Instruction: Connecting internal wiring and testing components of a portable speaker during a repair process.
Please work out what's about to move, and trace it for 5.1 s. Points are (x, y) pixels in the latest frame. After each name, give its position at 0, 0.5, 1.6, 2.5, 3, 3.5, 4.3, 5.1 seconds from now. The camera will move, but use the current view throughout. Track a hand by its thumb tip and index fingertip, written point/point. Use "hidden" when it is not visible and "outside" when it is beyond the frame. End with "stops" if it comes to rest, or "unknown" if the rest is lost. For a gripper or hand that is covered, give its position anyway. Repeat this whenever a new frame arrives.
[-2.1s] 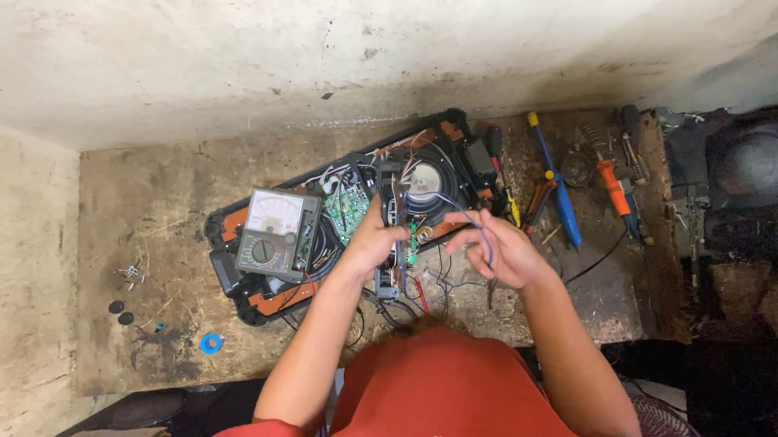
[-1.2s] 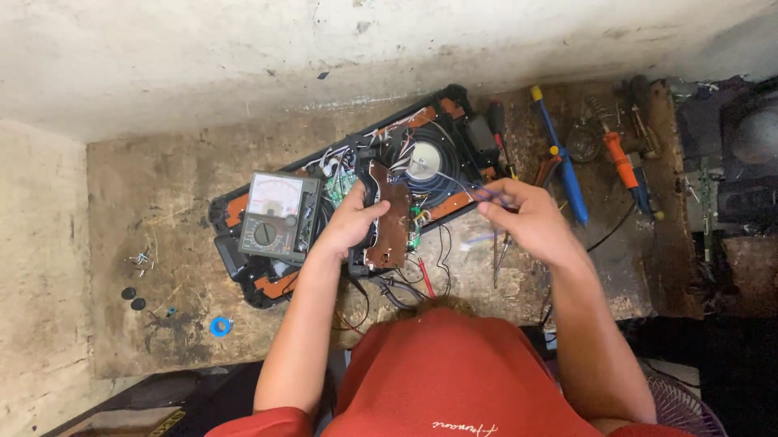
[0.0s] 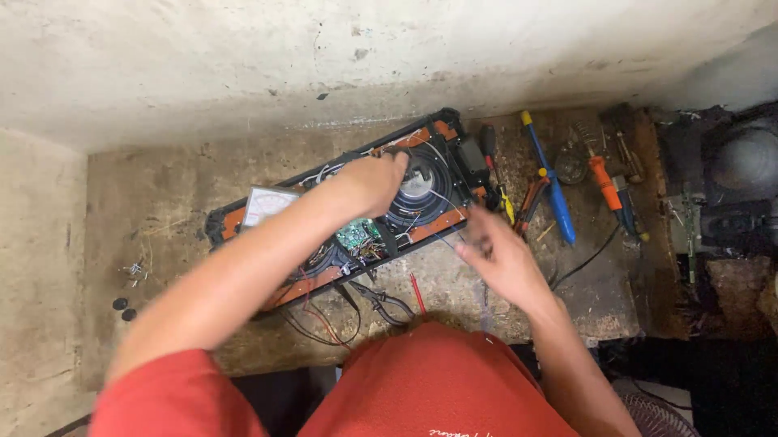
black control panel with copper backing and green circuit board: (395, 176) (413, 112) (487, 151) (469, 128) (469, 125) (431, 124) (371, 172) (454, 173)
blue wire with white connector: (452, 240) (392, 269) stops
left hand: (379, 197)/(396, 162) (453, 161)/(457, 162) (434, 163)/(426, 138) (327, 148)/(321, 140) (319, 156)/(314, 150) (446, 162)/(437, 153) (374, 187)/(405, 199) (438, 201)/(409, 136)
right hand: (457, 251)/(468, 212) (449, 170)/(466, 149) (450, 207)/(462, 193) (463, 186)/(483, 176) (458, 182)/(475, 180) (418, 214)/(419, 214) (442, 155)/(433, 151) (431, 147)/(424, 132)

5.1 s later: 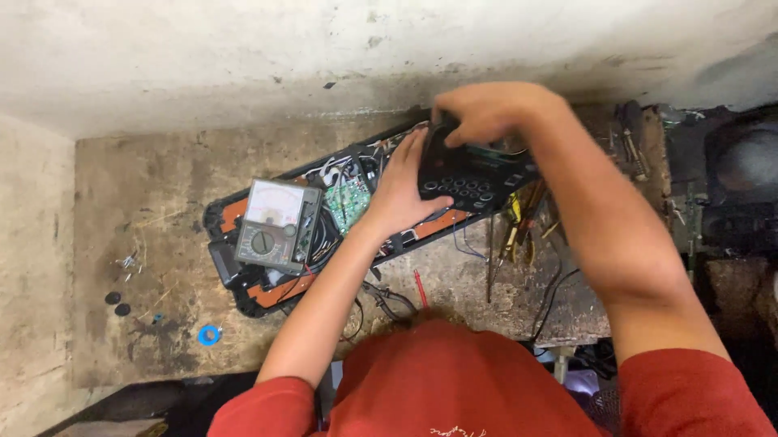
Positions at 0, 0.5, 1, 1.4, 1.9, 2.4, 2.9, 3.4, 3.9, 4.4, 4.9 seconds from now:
black control panel with copper backing and green circuit board: (472, 170) (435, 153) (419, 131) (405, 116) (416, 115) (447, 149) (470, 152) (486, 164) (494, 171) (501, 161) (515, 150)
left hand: (454, 199)/(425, 129) (402, 134)/(391, 122) (366, 123)/(393, 122) (362, 125)/(390, 117) (365, 125)/(392, 122) (408, 97)/(414, 104) (440, 73)/(430, 82) (505, 139)/(491, 105) (509, 145)/(501, 123) (512, 126)/(494, 116) (419, 153)/(414, 141)
right hand: (451, 143)/(443, 127) (540, 137)/(515, 126) (520, 174)/(520, 163) (504, 171)/(497, 171) (531, 150)/(525, 142) (493, 180)/(492, 152) (503, 193)/(490, 200) (491, 213)/(469, 218) (498, 218)/(483, 224) (511, 203)/(518, 196) (548, 165)/(552, 167)

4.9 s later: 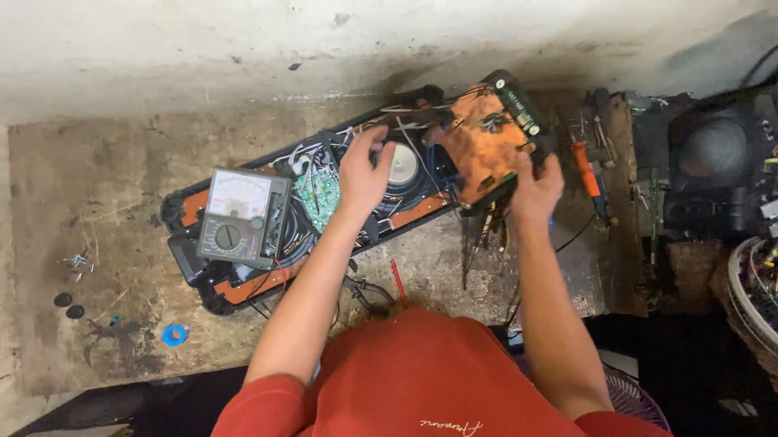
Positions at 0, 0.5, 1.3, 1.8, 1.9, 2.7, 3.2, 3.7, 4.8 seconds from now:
black control panel with copper backing and green circuit board: (489, 140) (504, 107) (485, 107) (494, 127) (490, 130) (486, 132) (489, 131) (482, 131) (482, 130)
left hand: (391, 143)/(386, 130) (384, 163)/(384, 155) (413, 191)/(403, 142) (413, 196)/(408, 151) (412, 195)/(407, 150) (412, 194)/(407, 149) (412, 195)/(407, 148) (414, 195)/(408, 148) (428, 234)/(417, 237)
right hand: (521, 155)/(525, 157) (533, 127)/(547, 116) (498, 136)/(517, 128) (490, 154)/(504, 150) (485, 156)/(499, 152) (476, 158)/(487, 156) (477, 172)/(487, 164) (476, 170)/(488, 165) (478, 229)/(482, 222)

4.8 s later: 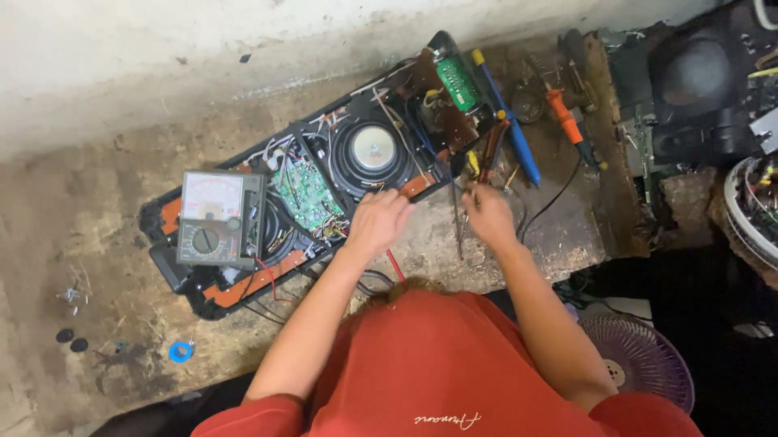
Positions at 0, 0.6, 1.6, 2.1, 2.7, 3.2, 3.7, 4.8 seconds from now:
blue wire with white connector: hidden (475, 184) (361, 82) (349, 71) (352, 149) stops
left hand: (412, 209)/(401, 213) (381, 177)/(384, 191) (329, 93)/(345, 89) (315, 78)/(313, 84) (428, 164)/(428, 166) (426, 170)/(427, 167) (429, 185)/(420, 181) (425, 140)/(412, 145)
right hand: (464, 196)/(467, 188) (494, 191)/(480, 187) (425, 202)/(420, 191) (461, 191)/(451, 191) (452, 178)/(452, 167) (445, 171)/(446, 168) (445, 168)/(444, 166) (447, 181)/(451, 178)

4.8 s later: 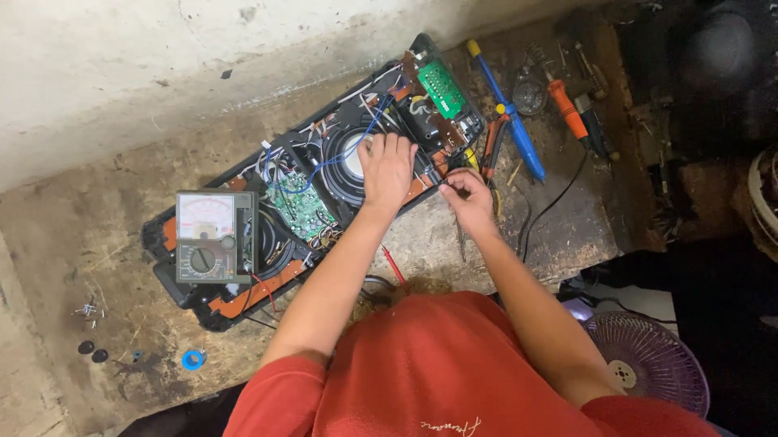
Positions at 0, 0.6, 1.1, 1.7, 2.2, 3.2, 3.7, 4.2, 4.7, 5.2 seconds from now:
left hand: (416, 145)/(404, 151) (414, 180)/(412, 181) (424, 180)/(416, 175) (419, 167)/(416, 167) (418, 176)/(414, 177) (416, 195)/(406, 160) (352, 267)/(351, 252) (349, 230)/(346, 216) (407, 107)/(385, 65) (431, 45)/(412, 27)
right hand: (442, 185)/(447, 182) (438, 170)/(446, 172) (435, 176)/(438, 172) (434, 176)/(444, 174) (440, 181)/(438, 175) (433, 170)/(442, 170) (488, 125)/(503, 89) (452, 114)/(450, 102) (453, 122)/(452, 97) (464, 122)/(457, 113)

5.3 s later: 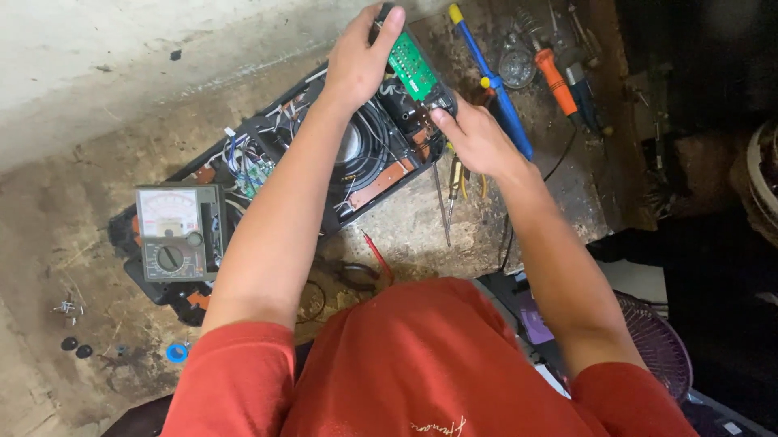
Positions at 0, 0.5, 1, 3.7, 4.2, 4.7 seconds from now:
black control panel with copper backing and green circuit board: (413, 67) (412, 65) (409, 73) hidden hidden (416, 83)
left hand: (395, 21)/(378, 3) (391, 19)/(377, 5) (348, 58)/(350, 38) (66, 326)/(59, 328) (70, 323)/(66, 323) (98, 307)/(120, 328)
right hand: (436, 110)/(431, 101) (433, 111)/(432, 98) (389, 95)/(399, 23) unknown

